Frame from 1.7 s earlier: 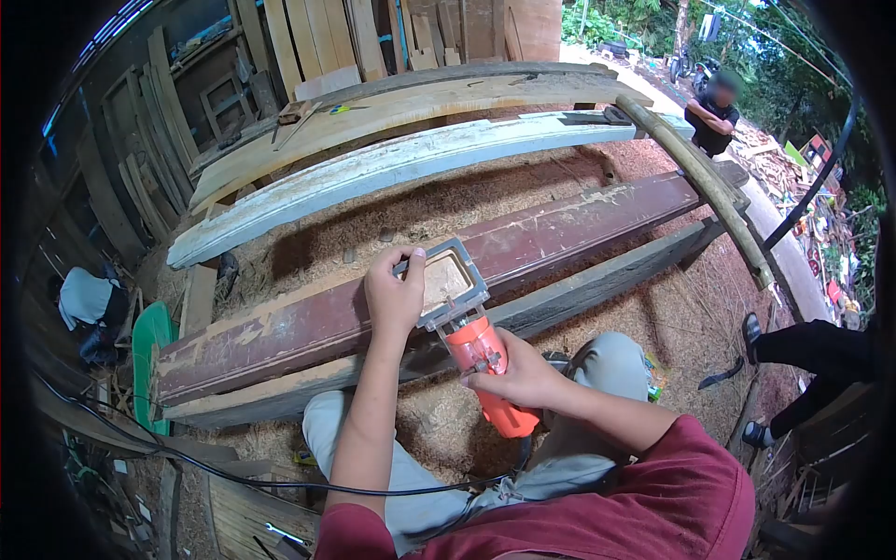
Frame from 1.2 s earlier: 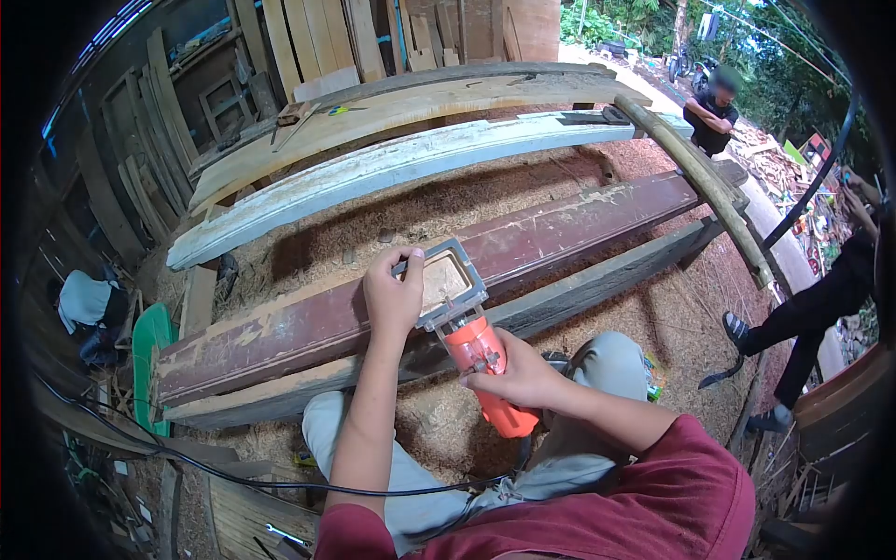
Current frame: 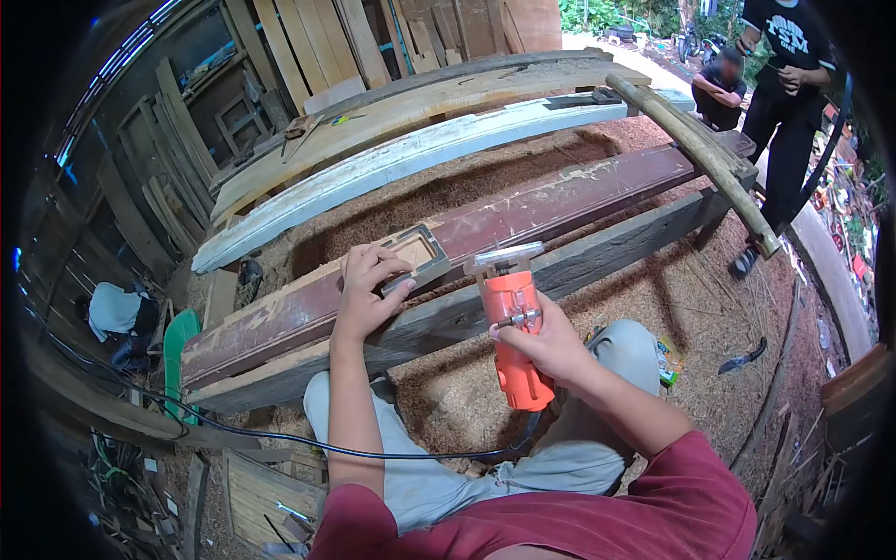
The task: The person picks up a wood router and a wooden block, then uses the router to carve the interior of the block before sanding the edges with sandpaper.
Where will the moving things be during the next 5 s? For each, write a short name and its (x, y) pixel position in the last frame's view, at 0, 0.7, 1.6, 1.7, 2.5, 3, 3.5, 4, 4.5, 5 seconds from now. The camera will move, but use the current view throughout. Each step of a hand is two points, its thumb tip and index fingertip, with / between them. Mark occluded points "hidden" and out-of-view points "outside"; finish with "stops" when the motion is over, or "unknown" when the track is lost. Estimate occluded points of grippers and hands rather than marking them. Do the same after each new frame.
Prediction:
orange wood router: (515, 328) (516, 331) (512, 330) (512, 330) (503, 333) (501, 339) (480, 347) (468, 331) (465, 318) (462, 315)
left hand: (409, 287)/(406, 270) (413, 283)/(408, 274) (417, 283)/(399, 252) (412, 283)/(386, 240) (406, 300)/(380, 249) (406, 309)/(383, 257) (415, 304)/(359, 230) (406, 306)/(363, 236) stops
right hand: (490, 332)/(502, 307) (491, 332)/(504, 311) (488, 335)/(500, 311) (487, 336)/(499, 311) (478, 340)/(490, 316) (476, 349)/(488, 322) (456, 362)/(467, 328) (444, 348)/(460, 315) (442, 337)/(461, 306) (440, 335)/(458, 303)

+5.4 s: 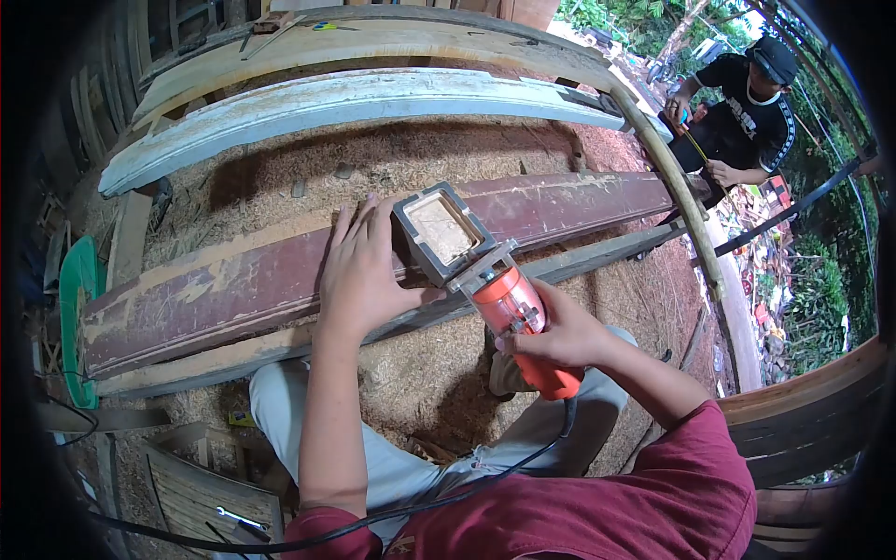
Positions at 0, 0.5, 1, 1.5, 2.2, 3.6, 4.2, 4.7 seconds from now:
orange wood router: (518, 321) (518, 319) (518, 320) (519, 320) (565, 332) (584, 330) (569, 339) (569, 341)
dark hollowed wooden block: (442, 234) (442, 233) (443, 234) (444, 234) (464, 241) (469, 241) (459, 236) (465, 227)
left hand: (435, 293)/(389, 196) (436, 292)/(389, 196) (435, 293)/(388, 196) (434, 292)/(391, 196) (456, 299)/(484, 250) (478, 274)/(471, 246) (458, 284)/(410, 193) (445, 272)/(466, 214)
right hand: (499, 343)/(503, 300) (499, 345)/(504, 303) (499, 345)/(504, 304) (500, 345)/(506, 305) (549, 346)/(545, 313) (580, 320)/(568, 312) (562, 333)/(553, 321) (562, 335)/(553, 323)

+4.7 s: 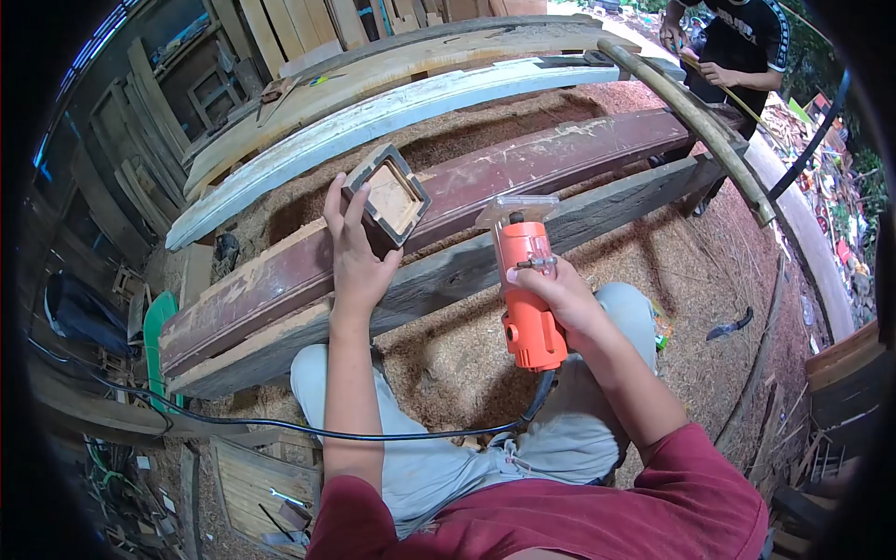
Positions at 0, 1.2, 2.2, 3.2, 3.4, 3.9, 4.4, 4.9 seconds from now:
orange wood router: (529, 283) (515, 294) (497, 303) (491, 315) (485, 326) (476, 326) (469, 321) (465, 320)
dark hollowed wooden block: (388, 196) (386, 210) (364, 217) (388, 211) (391, 212) (414, 221) stops
left hand: (399, 241)/(365, 182) (349, 196)/(346, 183) (335, 192)/(318, 182) (381, 240)/(351, 181) (389, 251)/(358, 191) (406, 264)/(380, 198) stops
right hand: (509, 275)/(512, 269) (494, 292)/(500, 276) (475, 304)/(482, 285) (469, 329)/(474, 300) (464, 346)/(467, 311) (453, 345)/(461, 306) (446, 339)/(459, 301) (443, 337)/(457, 303)

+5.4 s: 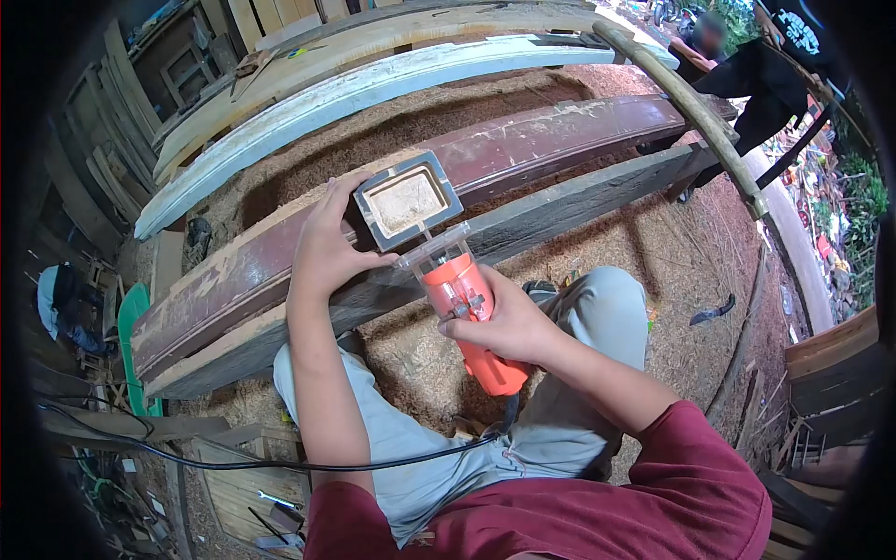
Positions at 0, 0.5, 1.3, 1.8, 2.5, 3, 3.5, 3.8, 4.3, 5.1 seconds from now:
orange wood router: (466, 308) (466, 308) (466, 307) (466, 307) (466, 305) (505, 296) (547, 294) (561, 291) (556, 290) (522, 280)
dark hollowed wooden block: (407, 202) (407, 201) (407, 201) (407, 202) (408, 201) (406, 199) (416, 196) (417, 191) (419, 187) (403, 189)
left hand: (391, 259)/(369, 177) (389, 261)/(368, 177) (390, 260)/(368, 178) (388, 258)/(366, 178) (388, 258)/(368, 177) (400, 260)/(367, 174) (415, 243)/(411, 198) (414, 235)/(417, 208) (421, 225)/(418, 202) (407, 252)/(365, 162)
right hand: (442, 330)/(454, 290) (441, 330)/(452, 289) (441, 327)/(452, 286) (444, 326)/(451, 286) (443, 325)/(451, 283) (479, 309)/(486, 270) (524, 299)/(528, 276) (541, 294)/(543, 276) (533, 291)/(537, 271) (495, 289)/(497, 256)

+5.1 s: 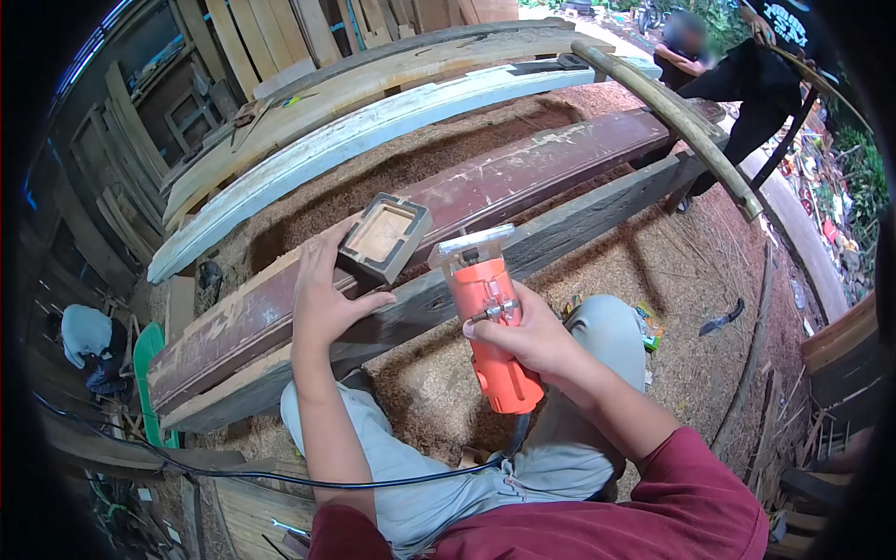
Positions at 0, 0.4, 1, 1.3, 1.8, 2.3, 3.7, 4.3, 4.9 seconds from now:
orange wood router: (493, 318) (490, 306) (487, 329) (487, 332) (477, 330) (470, 317) (474, 316) (462, 306) (459, 301)
left hand: (391, 297)/(346, 217) (390, 304)/(329, 213) (392, 298)/(328, 210) (391, 298)/(325, 210) (394, 294)/(329, 217) (393, 297)/(322, 219) (384, 301)/(313, 214) (386, 295)/(318, 211) (382, 291)/(318, 209)
right hand: (465, 328)/(470, 296) (464, 313)/(470, 286) (466, 346)/(470, 314) (464, 349)/(472, 322) (453, 356)/(462, 314) (449, 341)/(455, 302) (454, 342)/(462, 299) (444, 333)/(450, 294) (438, 327)/(446, 288)

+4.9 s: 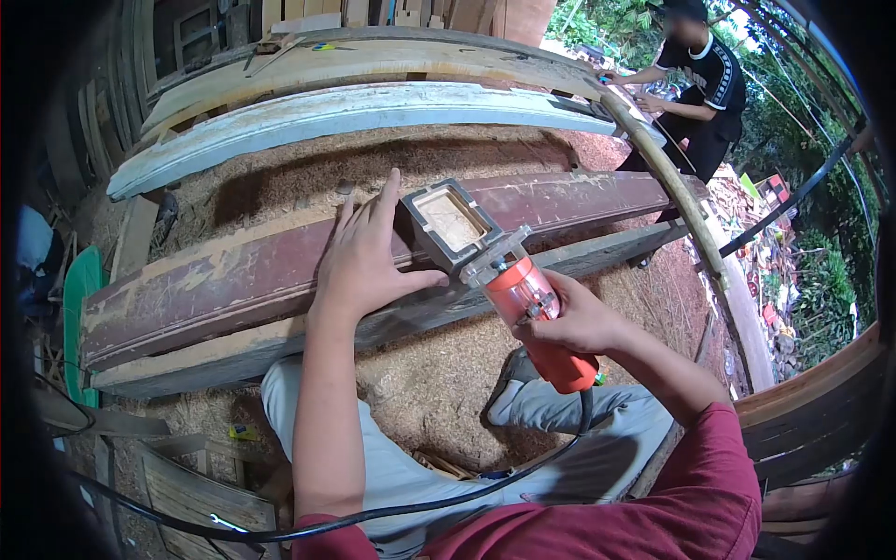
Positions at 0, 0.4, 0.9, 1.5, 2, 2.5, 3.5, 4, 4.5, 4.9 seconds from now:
left hand: (441, 282)/(391, 169) (436, 280)/(400, 165) (446, 284)/(409, 172) (445, 282)/(408, 179) (443, 281)/(414, 188) stops
right hand: (514, 332)/(510, 294) (513, 331)/(510, 297) (517, 330)/(513, 303) stops

